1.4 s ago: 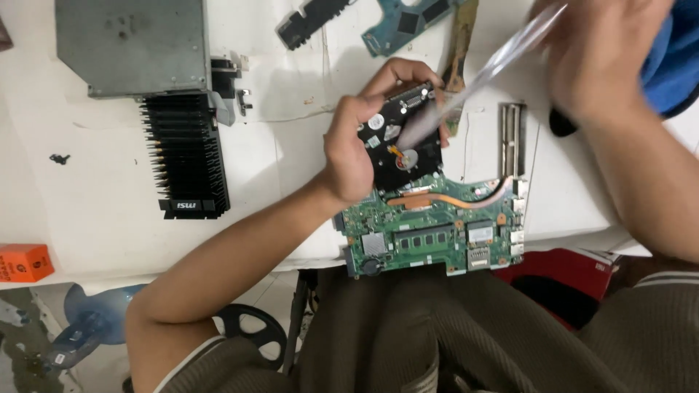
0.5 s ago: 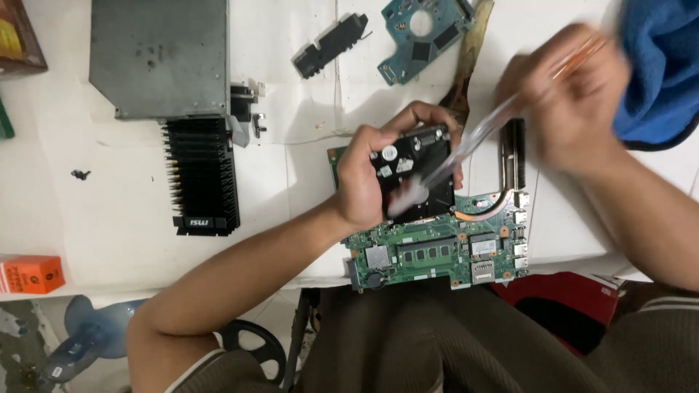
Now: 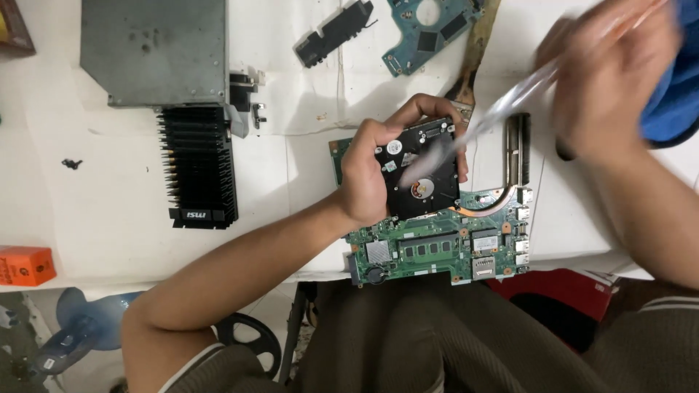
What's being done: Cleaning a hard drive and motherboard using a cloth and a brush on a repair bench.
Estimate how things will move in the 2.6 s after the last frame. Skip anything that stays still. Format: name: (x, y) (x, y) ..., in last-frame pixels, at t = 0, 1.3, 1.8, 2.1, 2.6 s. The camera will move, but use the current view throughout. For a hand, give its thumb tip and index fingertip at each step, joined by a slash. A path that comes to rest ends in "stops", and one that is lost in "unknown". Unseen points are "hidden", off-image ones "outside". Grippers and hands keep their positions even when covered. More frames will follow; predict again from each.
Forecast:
clear and orange toothbrush: (528, 87) (526, 91) (515, 112) (510, 107) (521, 86)
left hand: (397, 128)/(455, 134) (397, 121)/(454, 127) (397, 120)/(450, 129) (397, 111)/(447, 125) (399, 114)/(453, 127)
right hand: (570, 39)/(566, 57) (606, 30)/(602, 42) (576, 49)/(579, 57) (571, 50)/(568, 61) (598, 21)/(598, 48)

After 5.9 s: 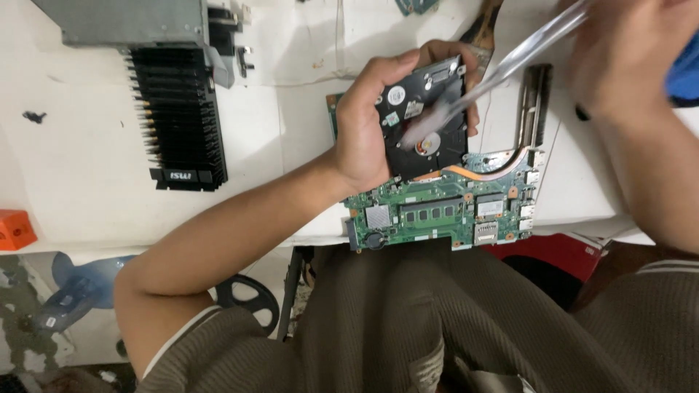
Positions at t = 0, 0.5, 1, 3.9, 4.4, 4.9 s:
clear and orange toothbrush: (522, 53) (519, 79) (538, 41) (505, 64) (531, 22) (512, 55)
right hand: outside/(629, 4) outside/(578, 36) outside/(625, 11) outside/(596, 18) (628, 5)/(629, 30) outside/(624, 31)

